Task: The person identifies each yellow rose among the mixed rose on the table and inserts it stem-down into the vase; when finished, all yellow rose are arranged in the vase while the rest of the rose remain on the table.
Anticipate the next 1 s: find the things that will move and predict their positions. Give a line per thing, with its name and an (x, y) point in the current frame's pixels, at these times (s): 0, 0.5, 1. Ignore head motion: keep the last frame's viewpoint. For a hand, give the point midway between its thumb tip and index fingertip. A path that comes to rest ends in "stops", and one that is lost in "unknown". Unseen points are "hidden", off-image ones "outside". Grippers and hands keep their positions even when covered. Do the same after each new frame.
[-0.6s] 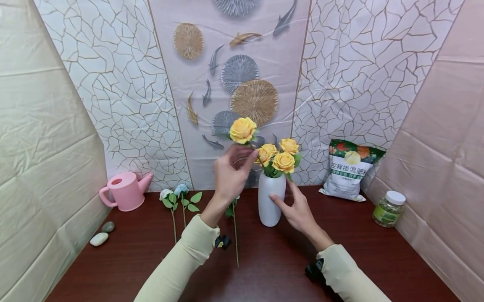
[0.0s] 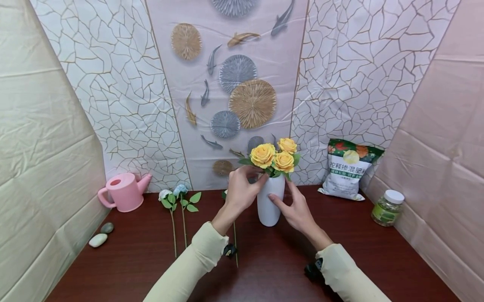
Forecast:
left hand: (272, 171) (269, 161) (268, 163)

